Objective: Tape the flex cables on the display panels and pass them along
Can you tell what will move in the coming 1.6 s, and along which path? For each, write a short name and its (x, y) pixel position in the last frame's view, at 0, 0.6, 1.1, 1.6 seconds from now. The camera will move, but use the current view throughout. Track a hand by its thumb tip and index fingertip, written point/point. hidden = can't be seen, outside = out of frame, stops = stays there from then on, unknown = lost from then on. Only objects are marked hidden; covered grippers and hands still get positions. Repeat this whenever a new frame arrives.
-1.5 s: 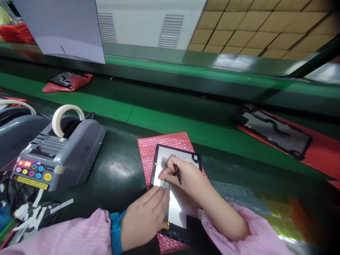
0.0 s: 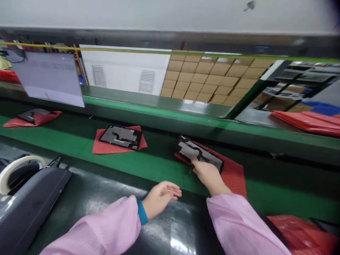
display panel with flex cable: (199, 155) outside outside (137, 249)
red bubble wrap bag: (220, 170) (154, 239) (139, 236) (136, 201)
left hand: (170, 190)/(178, 188) (140, 222)/(156, 229) (134, 252)/(142, 218) (113, 251)/(128, 228)
right hand: (187, 163)/(189, 160) outside outside outside

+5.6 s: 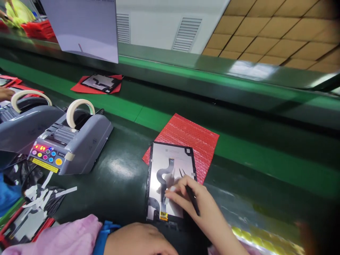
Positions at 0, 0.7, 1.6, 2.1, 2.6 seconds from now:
display panel with flex cable: (172, 182) (172, 184) (176, 190) (172, 163) (180, 146)
red bubble wrap bag: (183, 150) (183, 150) (183, 150) (183, 150) (178, 156)
black tweezers: (190, 193) (176, 168) (208, 164) (207, 167) (262, 242)
white tape strip: (172, 189) (155, 177) (166, 180) stops
left hand: outside (147, 194)/(159, 187) (170, 173)/(158, 166) (164, 137)/(160, 137) (172, 182)/(186, 166)
right hand: (167, 192)/(187, 200) (157, 164)/(171, 168) (195, 162)/(193, 161) (208, 162)/(204, 159) (239, 226)/(244, 224)

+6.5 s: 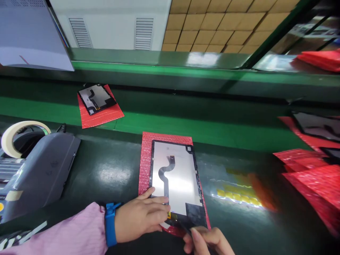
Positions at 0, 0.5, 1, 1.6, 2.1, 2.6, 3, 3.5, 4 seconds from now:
black tweezers: hidden hidden (205, 246) (208, 248) (230, 242) (262, 234) (186, 176) (175, 165) (203, 158)
white tape strip: (165, 225) (160, 217) (161, 219) (158, 227) (173, 224) (195, 221) (163, 187) (157, 177) (161, 175)
left hand: (164, 233)/(175, 222) (163, 236)/(174, 214) (164, 234)/(174, 217) (161, 229)/(166, 225) outside (169, 237)/(171, 215) (168, 220)/(169, 207) (168, 218)/(168, 207) (167, 240)/(179, 214)

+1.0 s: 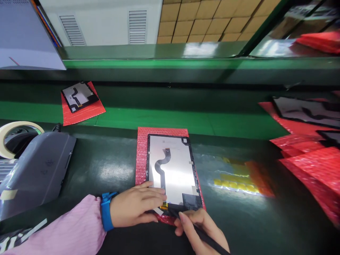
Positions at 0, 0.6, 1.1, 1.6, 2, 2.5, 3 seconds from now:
black tweezers: (199, 232) (203, 234) (222, 227) (251, 217) (179, 167) (169, 157) (197, 149)
white tape strip: (158, 211) (156, 218) (170, 214) (189, 209) (159, 180) (154, 171) (157, 168)
left hand: (161, 225)/(171, 208) (158, 219)/(163, 216) outside (166, 227)/(167, 206) (164, 211)/(165, 199) (165, 209)/(165, 199) (165, 230)/(175, 205)

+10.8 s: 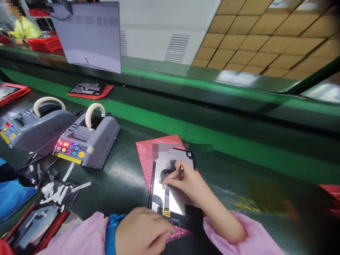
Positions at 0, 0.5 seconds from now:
black tweezers: (181, 172) (175, 167)
white tape strip: (164, 186) (159, 179)
left hand: (165, 237)/(175, 239) (157, 193)/(162, 186)
right hand: (163, 177)/(178, 173) (160, 172)/(173, 164)

